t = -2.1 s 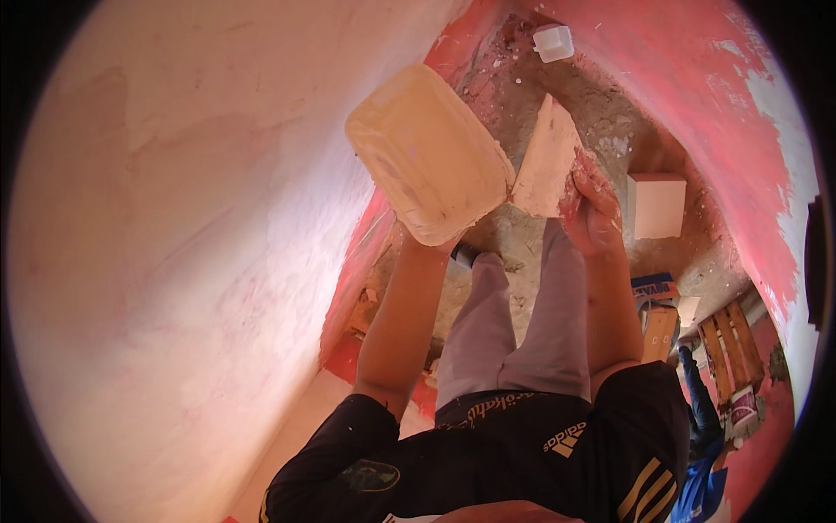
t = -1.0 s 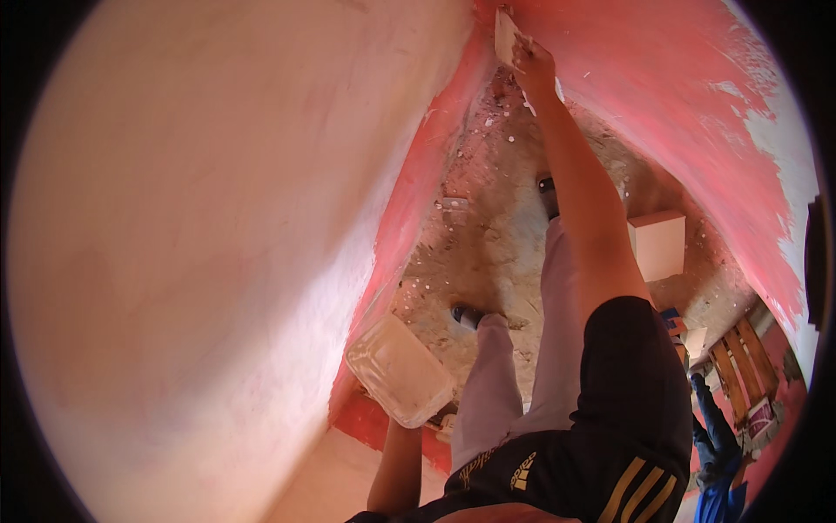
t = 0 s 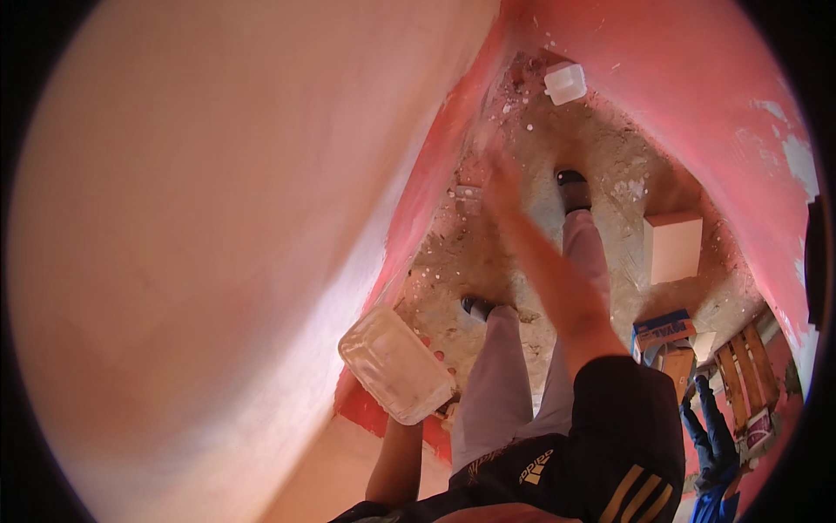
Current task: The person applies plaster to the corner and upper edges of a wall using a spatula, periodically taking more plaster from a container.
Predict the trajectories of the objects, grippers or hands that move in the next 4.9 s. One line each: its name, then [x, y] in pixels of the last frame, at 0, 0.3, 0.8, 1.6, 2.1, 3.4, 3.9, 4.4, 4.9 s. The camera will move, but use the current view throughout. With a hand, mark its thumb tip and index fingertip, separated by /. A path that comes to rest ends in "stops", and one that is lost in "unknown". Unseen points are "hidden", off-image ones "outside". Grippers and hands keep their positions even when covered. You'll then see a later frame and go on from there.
rectangular plastic plaster tub: [396, 363] [392, 378] [389, 372] [400, 352] [402, 351] [409, 365] [421, 351] [419, 346] [361, 424]
wide plaster spatula with red grip: [489, 137] [421, 237] [428, 186] [505, 21] [534, 56] [429, 216] [499, 106] [518, 15] [458, 309]
left hand: [379, 370]/[407, 342] [376, 377]/[400, 356] [377, 372]/[405, 345] [372, 365]/[404, 322] [384, 350]/[416, 321] [394, 371]/[419, 345] [405, 357]/[432, 327] [405, 348]/[428, 319] [350, 433]/[361, 401]
right hand: [485, 151]/[476, 147] [427, 229]/[421, 223] [450, 192]/[446, 189] [509, 44]/[511, 40] [536, 72]/[532, 63] [425, 215]/[424, 212] [488, 104]/[485, 95] [518, 33]/[514, 26] [474, 314]/[472, 304]

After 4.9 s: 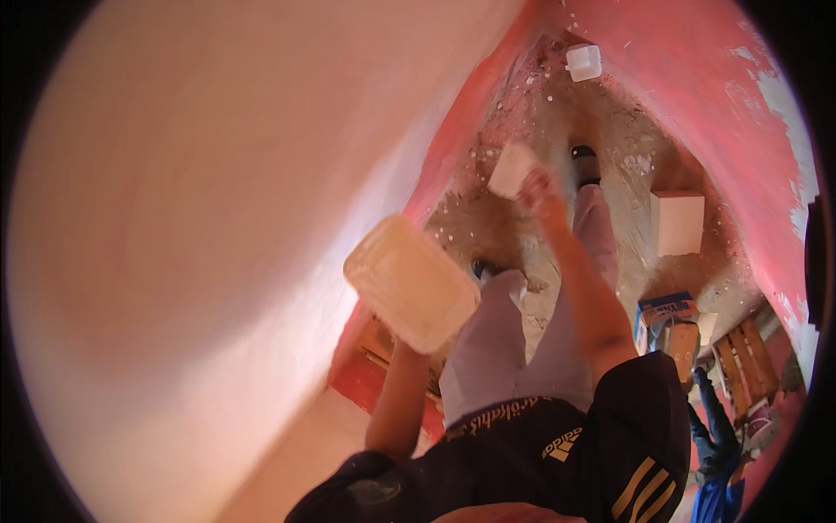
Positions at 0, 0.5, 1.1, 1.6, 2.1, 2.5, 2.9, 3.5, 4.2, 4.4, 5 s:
rectangular plastic plaster tub: [410, 284] [399, 414] [411, 368] [406, 369] [439, 318] [444, 299] [437, 304] [438, 310] [416, 317] [420, 320] [420, 301]
wide plaster spatula with red grip: [519, 174] [520, 508] [421, 386] [404, 386] [465, 312] [515, 149] [436, 183] [433, 200] [471, 141] [481, 97] [516, 53]
left hand: [399, 289]/[412, 260] [322, 426]/[378, 353] [367, 371]/[414, 343] [368, 369]/[407, 349] [412, 312]/[452, 294] [423, 299]/[453, 281] [417, 303]/[443, 283] [418, 308]/[446, 290] [398, 320]/[424, 295] [400, 326]/[424, 302] [399, 319]/[422, 286]
right hand: [534, 176]/[531, 171] outside/[617, 472] [434, 392]/[435, 365] [410, 389]/[409, 364] [481, 310]/[478, 288] [528, 157]/[528, 141] [440, 194]/[432, 174] [439, 208]/[431, 194] [479, 154]/[482, 151] [464, 136]/[466, 139] [498, 73]/[499, 77]

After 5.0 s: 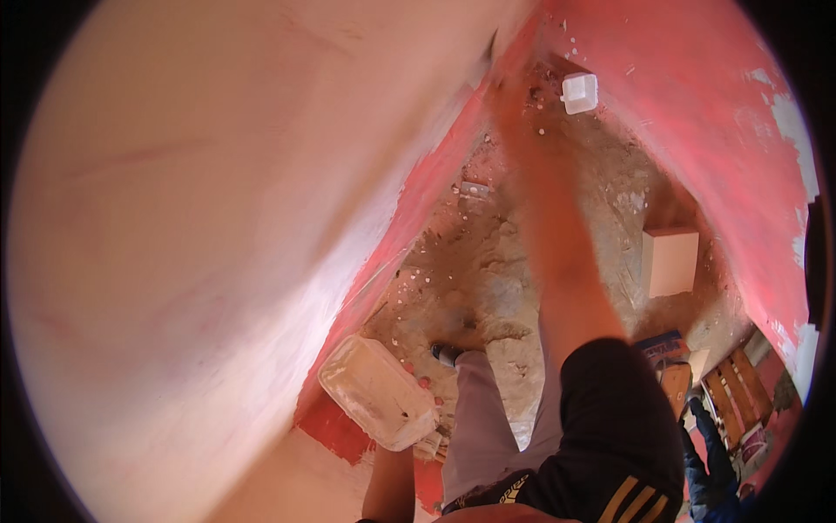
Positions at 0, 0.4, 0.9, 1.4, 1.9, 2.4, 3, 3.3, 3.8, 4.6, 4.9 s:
rectangular plastic plaster tub: [378, 392] [355, 417] [337, 450] [341, 448] [350, 432] [354, 437] [345, 453] [339, 457] [336, 459] [343, 449] [359, 440]
wide plaster spatula with red grip: [496, 63] [456, 141] [420, 186] [417, 192] [435, 190] [421, 198] [381, 243] [396, 282] [394, 271] [362, 311] [469, 141]
left hand: [350, 415]/[379, 372] [336, 429]/[366, 388] [325, 461]/[350, 430] [326, 456]/[349, 426] [337, 443]/[360, 410] [338, 448]/[362, 413] [328, 464]/[346, 435] [327, 465]/[344, 437] [328, 464]/[343, 437] [328, 458]/[346, 428] [341, 446]/[364, 416]
right hand: [474, 88]/[475, 95] [447, 171]/[443, 172] [408, 220]/[407, 219] [416, 220]/[413, 224] [427, 220]/[423, 226] [412, 231]/[408, 226] [374, 275]/[371, 271] [387, 294]/[386, 289] [394, 285]/[395, 270] [376, 315]/[370, 303] [452, 169]/[455, 171]

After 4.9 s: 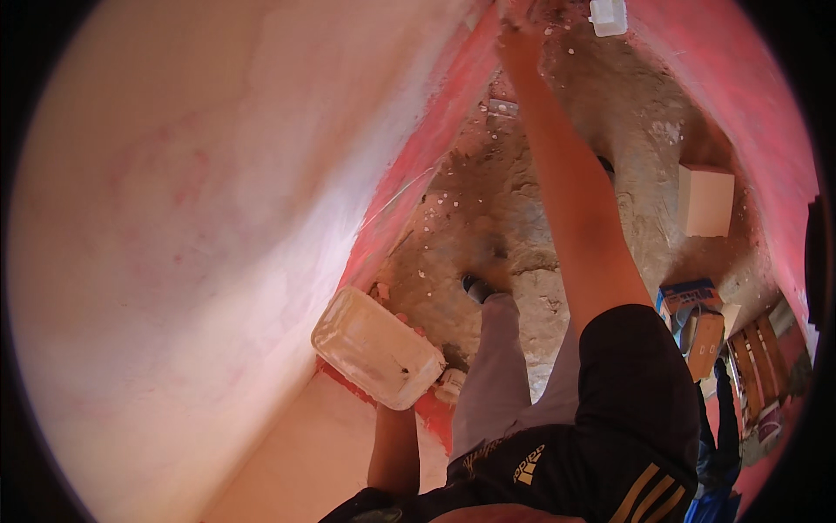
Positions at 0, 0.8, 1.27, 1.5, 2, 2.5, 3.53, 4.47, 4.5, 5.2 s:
rectangular plastic plaster tub: [378, 348] [364, 347] [350, 363] [342, 372] [355, 384] [374, 385] [375, 371] [374, 367] [370, 369] [393, 351]
wide plaster spatula with red grip: [504, 16] [407, 171] [409, 144] [408, 194] [415, 185] [427, 163] [402, 180] [443, 148] [434, 138] [509, 13]
left hand: [356, 355]/[386, 317] [342, 356]/[375, 320] [331, 372]/[358, 338] [328, 379]/[350, 348] [344, 389]/[366, 362] [361, 390]/[383, 362] [364, 377]/[385, 350] [361, 369]/[383, 341] [359, 370]/[381, 343] [367, 362]/[395, 326]
right hand: [488, 41]/[490, 47] [410, 160]/[408, 146] [407, 151]/[407, 151] [413, 203]/[411, 196] [419, 191]/[417, 193] [425, 167]/[424, 170] [410, 188]/[408, 177] [444, 158]/[442, 151] [437, 151]/[435, 142] [492, 24]/[487, 25]

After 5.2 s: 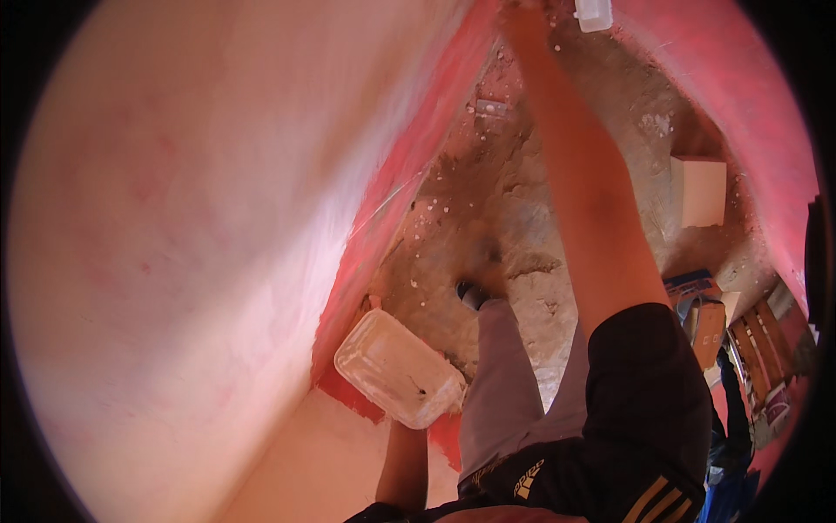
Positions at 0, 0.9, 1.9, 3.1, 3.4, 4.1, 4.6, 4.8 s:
rectangular plastic plaster tub: [398, 369] [420, 354] [317, 480] outside outside outside outside outside
wide plaster spatula with red grip: [512, 4] outside [333, 369] outside outside outside outside outside
left hand: [371, 382]/[400, 341] [380, 373]/[435, 313] [301, 484]/[315, 464] outside outside outside outside outside
right hand: [495, 16]/[489, 16] outside [345, 379]/[338, 366] outside outside outside outside outside

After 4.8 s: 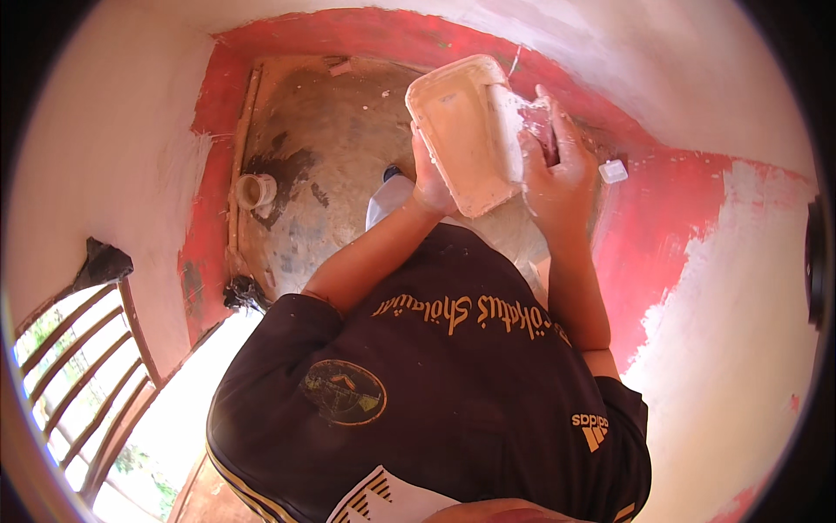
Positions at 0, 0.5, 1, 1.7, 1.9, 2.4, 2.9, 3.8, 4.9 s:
rectangular plastic plaster tub: [464, 135] [533, 184] [539, 197] [478, 113] [452, 65] [477, 6] [582, 31] [504, 14] [507, 16]
wide plaster spatula with red grip: [522, 131] [587, 194] [566, 227] [552, 125] [544, 70] [553, 19] [645, 66] [589, 67] [528, 44]
left hand: [405, 120]/[478, 98] [477, 157]/[546, 147] [485, 166]/[557, 161] [422, 77]/[511, 76] [395, 34]/[470, 38] outside [574, 10]/[582, 27] [501, 6]/[508, 19] [506, 7]/[508, 21]
right hand: [531, 136]/[543, 94] [592, 206]/[603, 167] [564, 231]/[576, 186] [578, 131]/[583, 107] [572, 93]/[587, 86] [569, 35]/[571, 34] [645, 74]/[645, 72] [583, 63]/[580, 62] [523, 44]/[522, 42]

